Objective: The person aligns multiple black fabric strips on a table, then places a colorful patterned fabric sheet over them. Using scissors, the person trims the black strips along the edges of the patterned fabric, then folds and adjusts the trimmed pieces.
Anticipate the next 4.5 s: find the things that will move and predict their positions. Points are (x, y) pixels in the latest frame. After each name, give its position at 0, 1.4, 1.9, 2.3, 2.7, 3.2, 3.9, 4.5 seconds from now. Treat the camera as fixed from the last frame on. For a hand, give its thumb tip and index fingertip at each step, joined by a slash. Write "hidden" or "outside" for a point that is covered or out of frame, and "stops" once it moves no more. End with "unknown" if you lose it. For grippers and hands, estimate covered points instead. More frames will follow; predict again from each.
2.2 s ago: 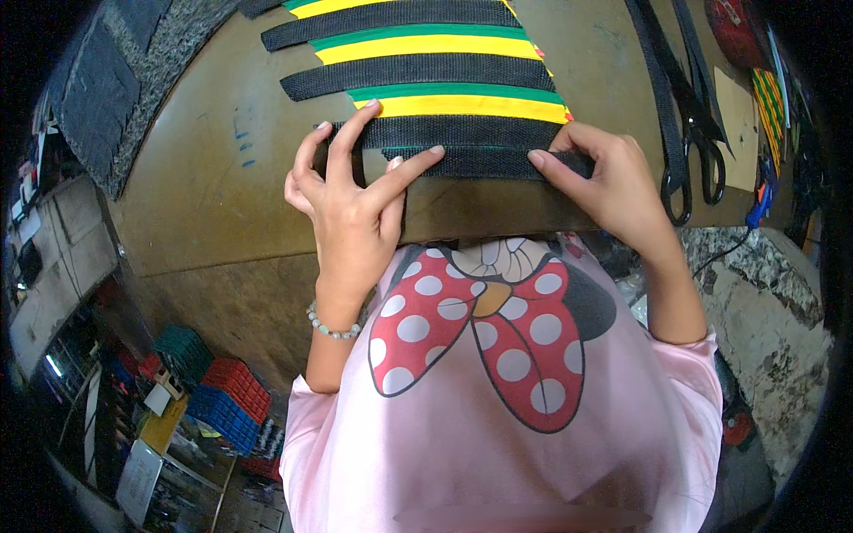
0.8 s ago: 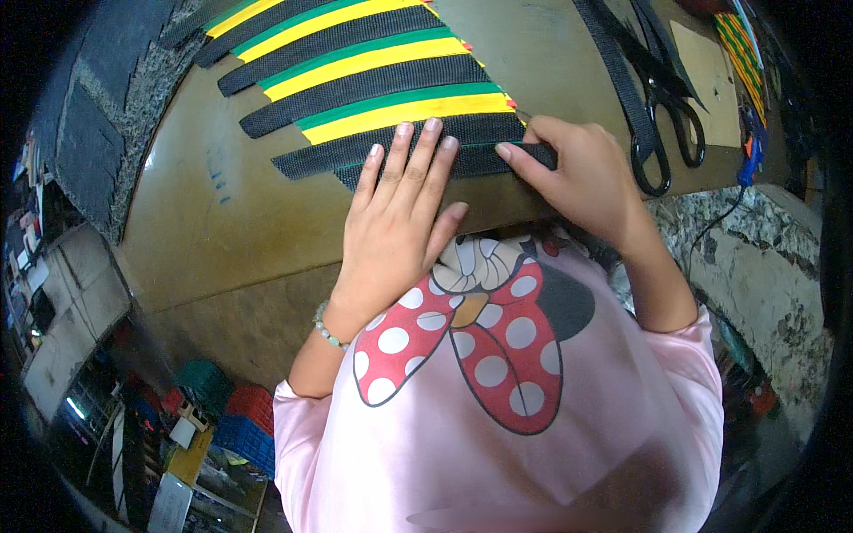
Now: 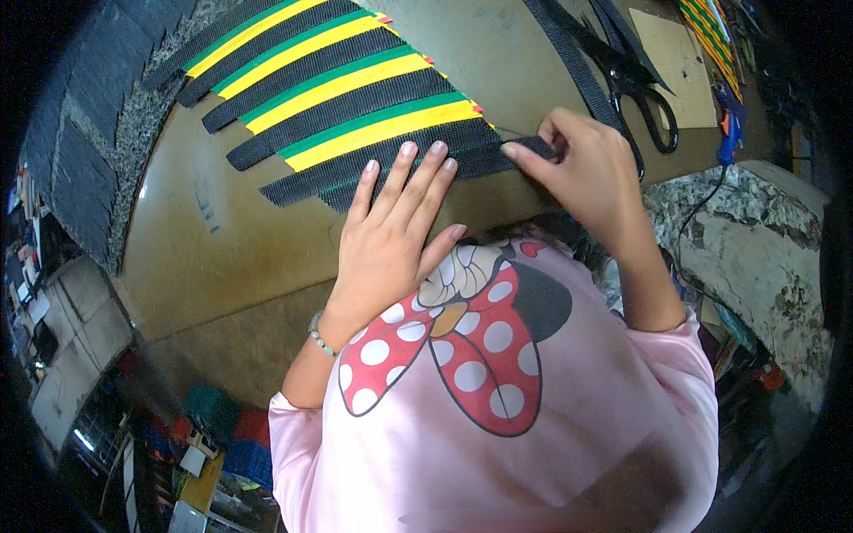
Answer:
black fabric strip: (440, 167) (422, 243) stops
left hand: (452, 230)/(448, 164) (300, 204)/(290, 193) (306, 201)/(292, 182) (311, 199)/(293, 181) (311, 199)/(293, 182) (308, 196)/(297, 180) (302, 196)/(281, 153) (366, 194)/(337, 137)
right hand: (527, 148)/(541, 138) (370, 194)/(388, 181) (372, 186)/(395, 179) (371, 186)/(396, 180) (376, 185)/(403, 177) (380, 183)/(412, 180) (380, 182)/(411, 180) (426, 174)/(458, 172)

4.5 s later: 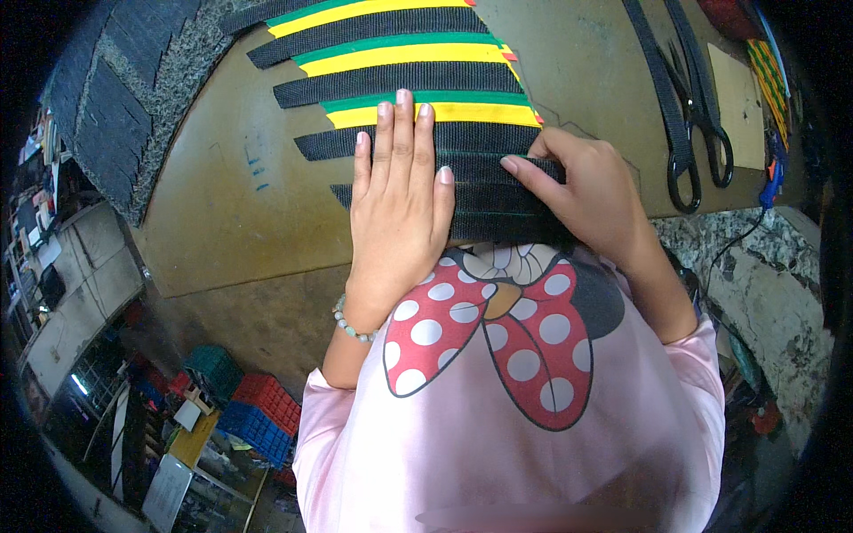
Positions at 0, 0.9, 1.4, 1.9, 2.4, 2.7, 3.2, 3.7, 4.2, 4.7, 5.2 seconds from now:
black fabric strip: (464, 171) (479, 169) (480, 166) (485, 203) stops
black fabric strip: (662, 77) (662, 77) (662, 77) (662, 77) (655, 76) (644, 71) (503, 164) (431, 146) (437, 145) stops
left hand: (442, 171)/(420, 106) (476, 154)/(447, 89) (484, 161)/(444, 89) (485, 160)/(443, 87) (465, 188)/(428, 122) (355, 174)/(346, 142) (424, 168)/(411, 161) (342, 154)/(333, 158) (352, 159)/(340, 163) (395, 180)/(373, 133) (407, 191)/(383, 135)
right hand: (510, 162)/(538, 166) (518, 168)/(548, 168) (550, 171)/(571, 169) (543, 201)/(533, 164) outside outside (465, 171)/(478, 167) (417, 142)/(450, 156) (438, 140)/(467, 145) (434, 141)/(464, 141) (485, 140)/(517, 143)

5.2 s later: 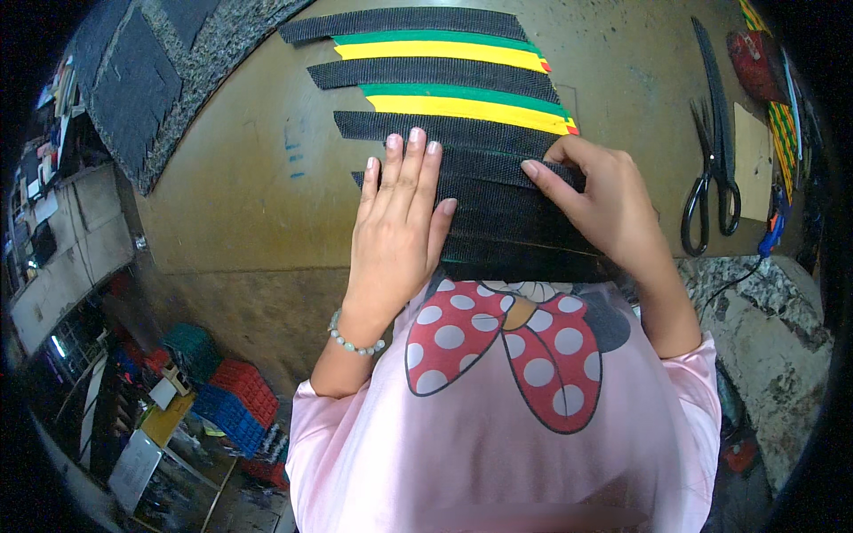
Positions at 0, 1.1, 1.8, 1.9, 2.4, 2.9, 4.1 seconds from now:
black fabric strip: (486, 167) (501, 172) (504, 170) (503, 171) (506, 166) (493, 187) (493, 187)
black fabric strip: (716, 87) (716, 87) (716, 87) (716, 87) (716, 87) (716, 87) (486, 180)
left hand: (445, 202)/(432, 143) (490, 160)/(471, 95) (494, 165)/(465, 94) unknown
right hand: (531, 166)/(556, 173) (526, 168)/(547, 169) (565, 178)/(580, 182) (563, 178)/(581, 181) (559, 171)/(578, 172) (607, 163)/(587, 141) (468, 169)/(466, 137)

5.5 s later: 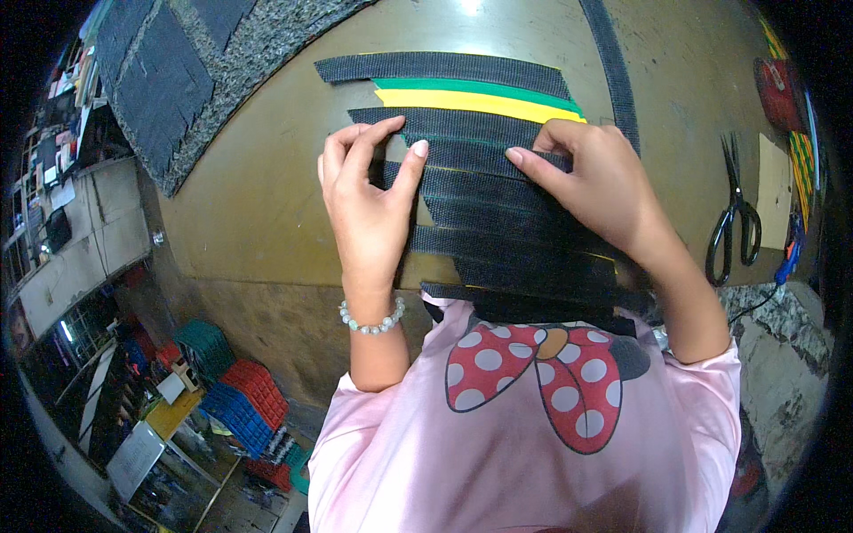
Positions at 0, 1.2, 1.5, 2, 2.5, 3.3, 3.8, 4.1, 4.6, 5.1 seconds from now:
colorful patterned fabric sheet: (493, 187) (493, 187) (493, 187) (493, 187) (493, 187) (493, 187) (493, 187) (493, 187) (504, 208) (494, 212)
black fabric strip: (496, 161) (515, 165) (526, 165) (531, 166) (528, 164) (541, 168) (538, 165) (504, 232) stops
black fabric strip: (614, 69) (614, 69) (614, 69) (614, 69) (614, 69) (614, 69) (614, 69) (614, 69) (610, 67) (486, 163)
left hand: (423, 151)/(398, 125) (483, 162)/(460, 110) (490, 163)/(457, 112) (492, 164)/(452, 109) (511, 164)/(453, 105) unknown
right hand: (517, 157)/(547, 161) (510, 159)/(530, 153) (542, 165)/(560, 166) (540, 164)/(557, 163) (532, 152)/(553, 153) (577, 166)/(598, 167) (575, 169)/(591, 164) (627, 143)/(658, 153) (568, 45)/(567, 32) (443, 146)/(465, 154)

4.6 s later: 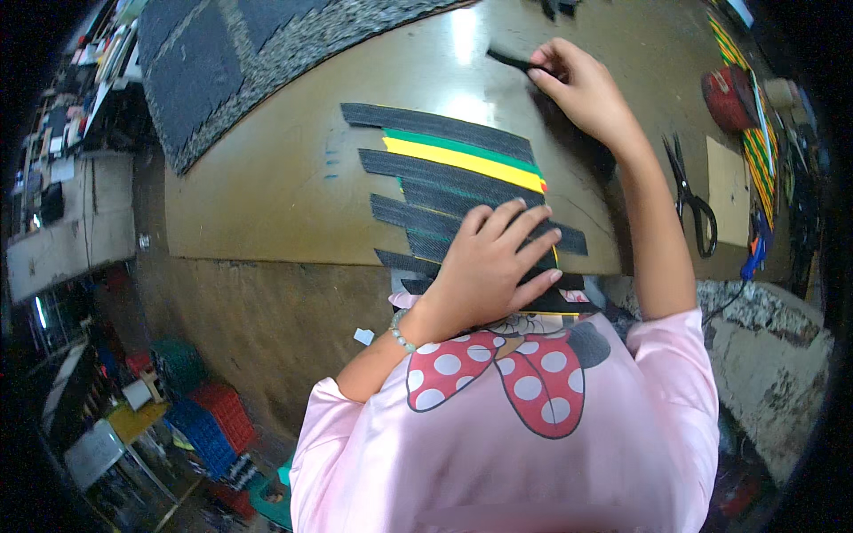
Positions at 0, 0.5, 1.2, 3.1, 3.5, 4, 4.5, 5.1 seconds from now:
black fabric strip: (560, 87) (455, 164) (453, 163) (466, 171) (471, 173) (472, 170) (468, 171) (478, 174)
left hand: (551, 275)/(554, 235) (503, 264)/(509, 238) (382, 170)/(380, 152) (396, 158)/(398, 152) (397, 164)/(413, 155) (397, 161)/(412, 151) (460, 194)/(455, 141) (472, 204)/(448, 148)
right hand: (528, 72)/(529, 63) (424, 150)/(441, 160) (426, 152)/(440, 159) (491, 175)/(515, 181) (493, 178)/(516, 183) (493, 174)/(513, 177) (486, 174)/(509, 174) (526, 186)/(547, 192)

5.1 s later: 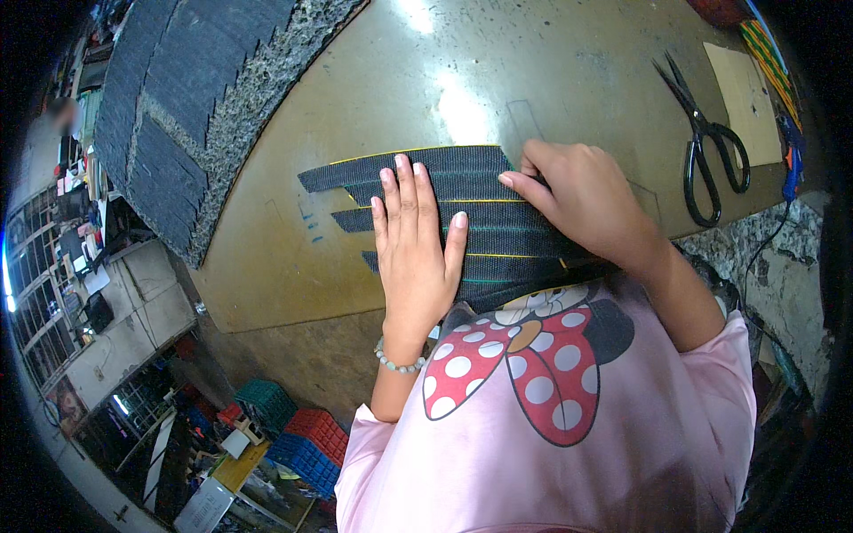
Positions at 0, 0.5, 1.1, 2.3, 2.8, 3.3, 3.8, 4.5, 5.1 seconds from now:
colorful patterned fabric sheet: (464, 224) (463, 224) (464, 229) (468, 229) (479, 106) (433, 114) (451, 192) (465, 206) (468, 202)
black fabric strip: (450, 187) (451, 188) (454, 190) (468, 180) hidden hidden hidden hidden hidden
large black scissors: (702, 131) (702, 131) (702, 131) (702, 131) (700, 129) (699, 128) (706, 159) (638, 295) (626, 286)
left hand: (460, 215)/(415, 165) (464, 214)/(427, 164) (492, 218)/(479, 164) (451, 185)/(432, 148) (302, 220)/(323, 197) (545, 108)/(537, 58) (555, 222)/(546, 167) (570, 231)/(568, 171) (568, 231)/(561, 170)
right hand: (507, 180)/(536, 174) (506, 181)/(532, 174) (517, 184)/(540, 181) (529, 216)/(519, 145) (654, 214)/(641, 164) (703, 191)/(719, 169) (703, 213)/(730, 185) (629, 335)/(612, 312) (668, 301)/(600, 320)

